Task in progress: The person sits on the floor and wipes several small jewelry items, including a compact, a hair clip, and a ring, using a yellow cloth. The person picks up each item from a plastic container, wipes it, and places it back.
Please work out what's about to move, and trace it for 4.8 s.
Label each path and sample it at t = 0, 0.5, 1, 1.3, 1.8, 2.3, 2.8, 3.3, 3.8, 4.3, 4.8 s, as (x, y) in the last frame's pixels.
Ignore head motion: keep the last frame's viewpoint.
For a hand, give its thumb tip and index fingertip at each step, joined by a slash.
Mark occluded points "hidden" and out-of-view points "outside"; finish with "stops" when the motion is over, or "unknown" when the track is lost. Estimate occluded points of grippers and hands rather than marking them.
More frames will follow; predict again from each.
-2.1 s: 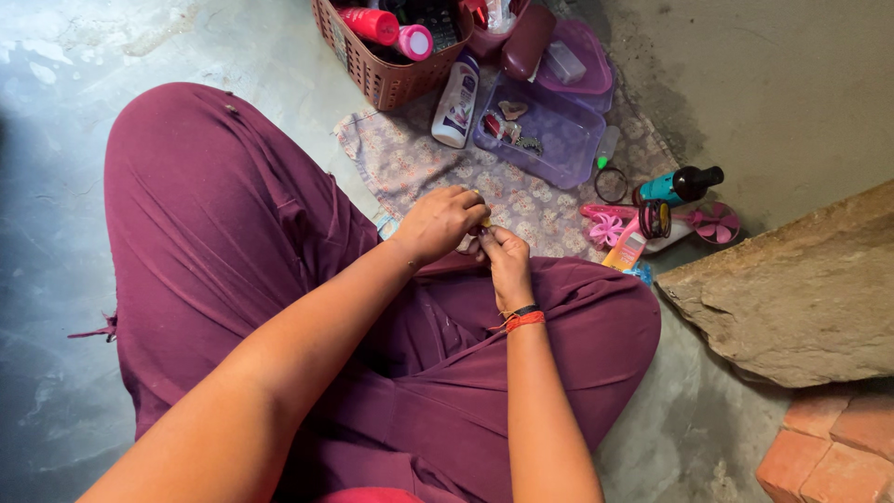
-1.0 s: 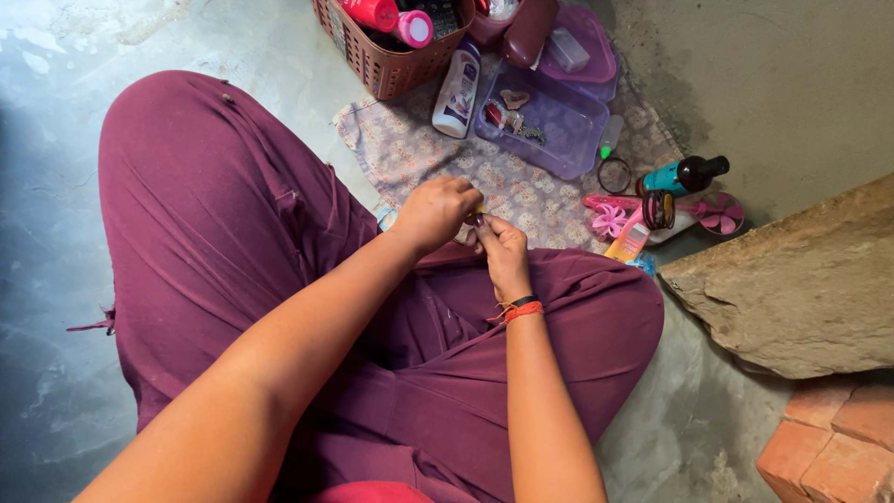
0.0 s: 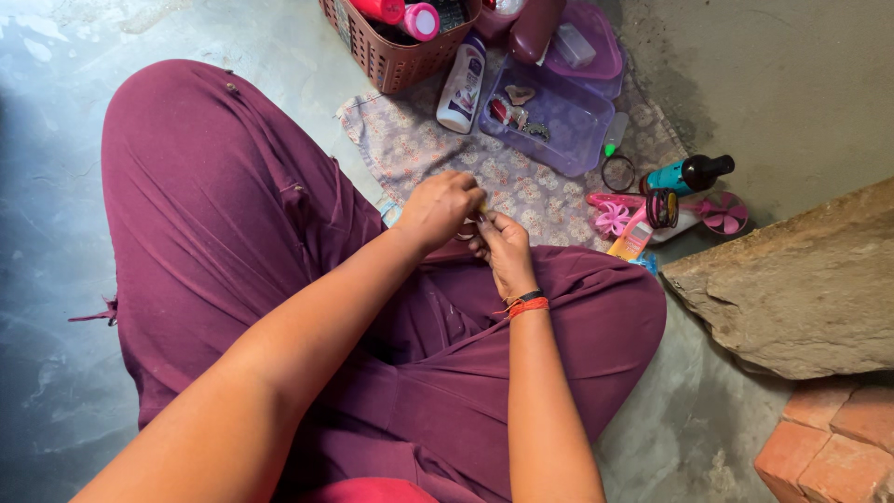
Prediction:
yellow cloth: (482, 205) (457, 222) (485, 202) (457, 219) (486, 198) (456, 215) (480, 194) (457, 209) (475, 190) (475, 194) (463, 213)
thin dark bangle: (471, 222) (472, 208) (472, 221) (470, 209) (472, 214) (471, 203) (470, 213) (465, 208) (473, 210) (470, 214) (472, 203)
left hand: (471, 213)/(477, 201) (464, 212)/(456, 218) (473, 208)/(477, 198) (465, 210)/(458, 214) (474, 201)/(484, 189) (458, 208)/(450, 205) (474, 201)/(473, 194) (453, 202)/(446, 199) (467, 188)/(473, 177) (464, 194)/(471, 185) (473, 200)/(466, 210)

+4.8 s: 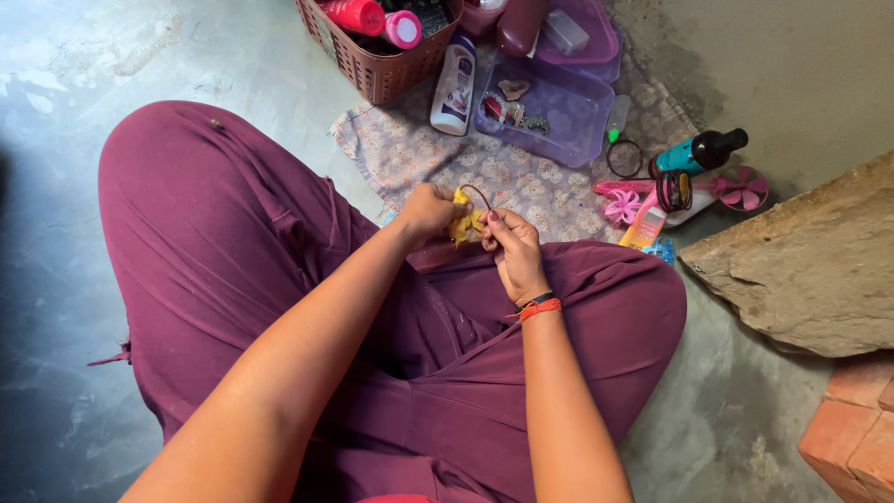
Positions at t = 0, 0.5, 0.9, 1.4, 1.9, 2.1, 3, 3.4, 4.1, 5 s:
yellow cloth: (465, 218) (483, 199) (464, 222) (476, 187) (461, 223) (467, 203) (460, 210) (478, 208) stops
thin dark bangle: (472, 208) (479, 223) (471, 214) (477, 226) (466, 215) (469, 219) (466, 219) (477, 226) stops
left hand: (474, 204)/(468, 215) (480, 211)/(487, 195) (472, 208)/(470, 216) (476, 215)/(482, 204) (463, 210)/(454, 209) (461, 201)/(463, 192) (451, 205)/(447, 205) (469, 211)/(473, 206) (466, 211)/(471, 203) (466, 207)/(471, 196)

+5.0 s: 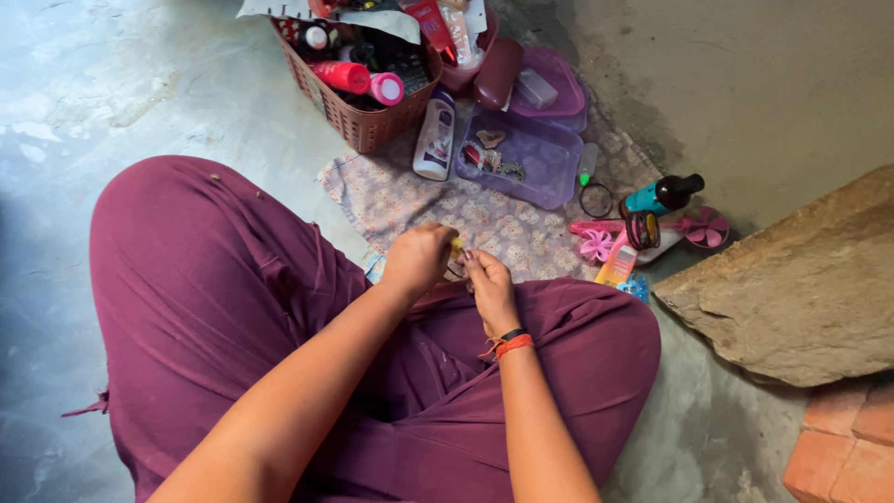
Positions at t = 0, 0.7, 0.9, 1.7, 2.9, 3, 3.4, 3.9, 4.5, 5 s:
yellow cloth: (455, 247) (456, 251) (457, 252) (463, 248) (460, 242) (459, 241) (455, 223) (470, 264) (456, 270) (458, 269)
thin dark bangle: (455, 263) hidden hidden (643, 231) hidden hidden hidden hidden hidden hidden
small metal ring ornament: hidden hidden hidden hidden (516, 169) (524, 157) (493, 240) hidden hidden hidden
left hand: (449, 245)/(453, 235) (449, 236)/(456, 244) (451, 238)/(458, 244) (457, 235)/(463, 243) (453, 229)/(460, 234) (452, 229)/(459, 235) (441, 212)/(452, 217) (472, 264)/(479, 255) (458, 249)/(460, 253) (458, 251)/(471, 255)
right hand: (469, 256)/(456, 263) (562, 233)/(556, 225) (624, 223)/(623, 221) (645, 231)/(651, 228) (518, 159)/(523, 169) (531, 148)/(528, 157) (502, 231)/(498, 240) (481, 262)/(476, 259) (466, 256)/(465, 263) (473, 256)/(465, 253)

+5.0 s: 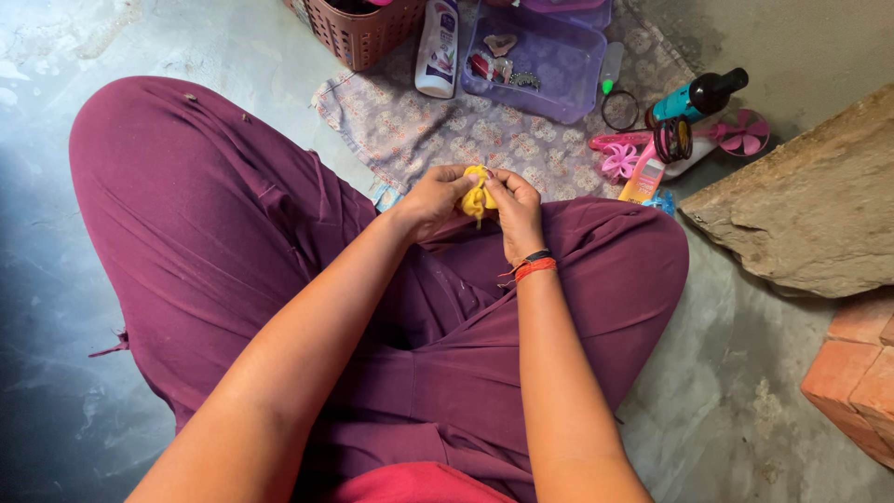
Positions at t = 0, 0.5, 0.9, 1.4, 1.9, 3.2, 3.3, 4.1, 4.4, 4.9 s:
yellow cloth: (476, 193) (466, 184) (465, 176) (462, 170) (440, 165) (468, 176) (478, 175) (460, 193) (470, 185) (443, 153)
left hand: (476, 173)/(489, 177) (455, 153)/(462, 160) (458, 153)/(469, 164) (457, 157)/(463, 154) (425, 152)/(436, 144) (472, 173)/(473, 161) (479, 178)/(485, 165) (466, 176)/(464, 174) (470, 185)/(470, 176) (440, 146)/(444, 136)
right hand: (492, 177)/(483, 175) (481, 180)/(477, 170) (479, 186)/(480, 169) (491, 180)/(486, 166) (503, 175)/(500, 161) (491, 177)/(487, 168) (494, 176)/(491, 167) (480, 182)/(477, 173) (491, 171)/(483, 183) (504, 167)/(495, 177)

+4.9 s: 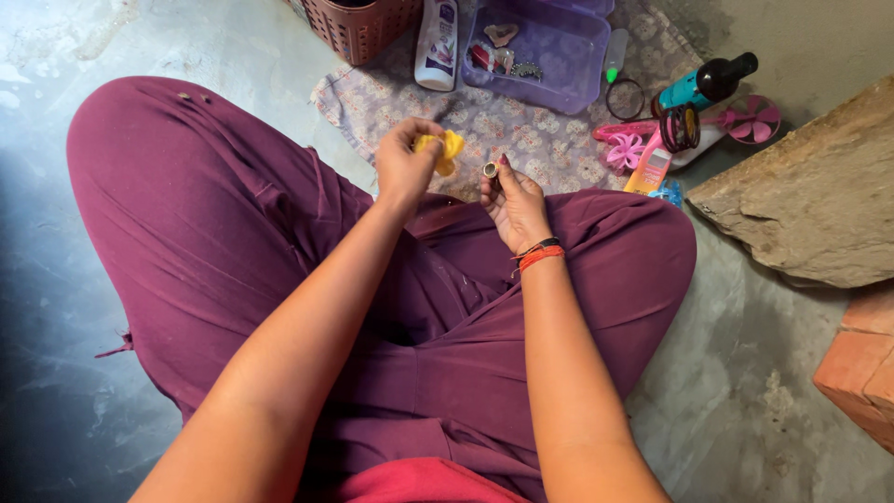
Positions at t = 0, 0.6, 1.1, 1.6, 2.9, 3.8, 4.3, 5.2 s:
yellow cloth: (441, 149) (462, 183) (464, 191) (466, 172) (466, 179) (466, 167) (468, 168) (442, 164)
left hand: (438, 143)/(442, 132) (470, 174)/(469, 165) (464, 168)/(468, 167) (475, 179)/(465, 160) (475, 176)/(471, 159) (468, 163)/(454, 150) (478, 176)/(471, 154) (425, 141)/(434, 138)

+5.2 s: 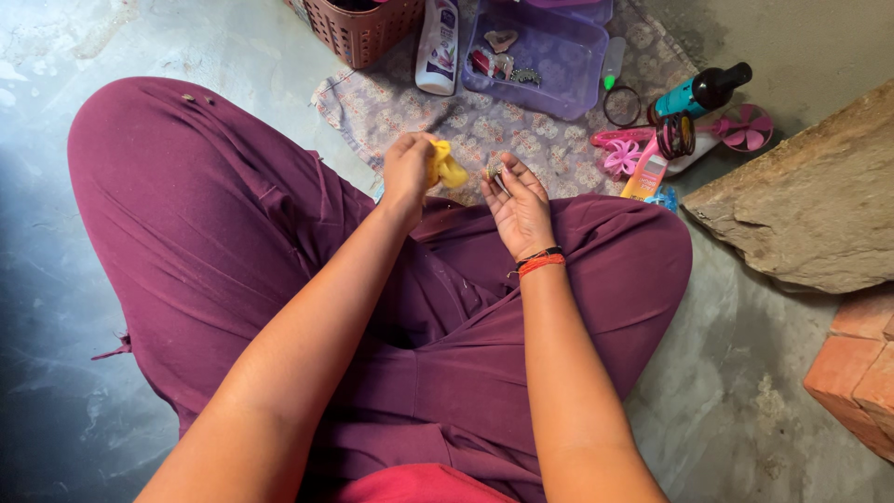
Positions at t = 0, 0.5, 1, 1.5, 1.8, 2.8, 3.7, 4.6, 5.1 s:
yellow cloth: (444, 165) (475, 179) (450, 170) (470, 170) (472, 167) (479, 170) (452, 141) (483, 174) (449, 143)
small metal ring ornament: (496, 177) (498, 175) (541, 171) (636, 129) (641, 118) hidden hidden hidden hidden
red hair clip: (482, 61) (482, 61) (482, 61) (482, 61) (482, 61) (482, 61) (523, 114) (500, 155) (487, 177)
left hand: (428, 142)/(437, 139) (483, 190)/(479, 173) (456, 149)/(454, 154) (476, 148)/(474, 154) (479, 149)/(476, 154) (483, 151)/(481, 157) (446, 124)/(446, 113) (469, 196)/(469, 167) (440, 168)/(437, 137)
right hand: (505, 171)/(504, 158) (495, 177)/(498, 166) (547, 162)/(547, 155) (622, 130)/(631, 117) (625, 115)/(634, 103) (505, 67)/(510, 63) (536, 129)/(538, 115) (494, 183)/(487, 175) (510, 181)/(505, 166)

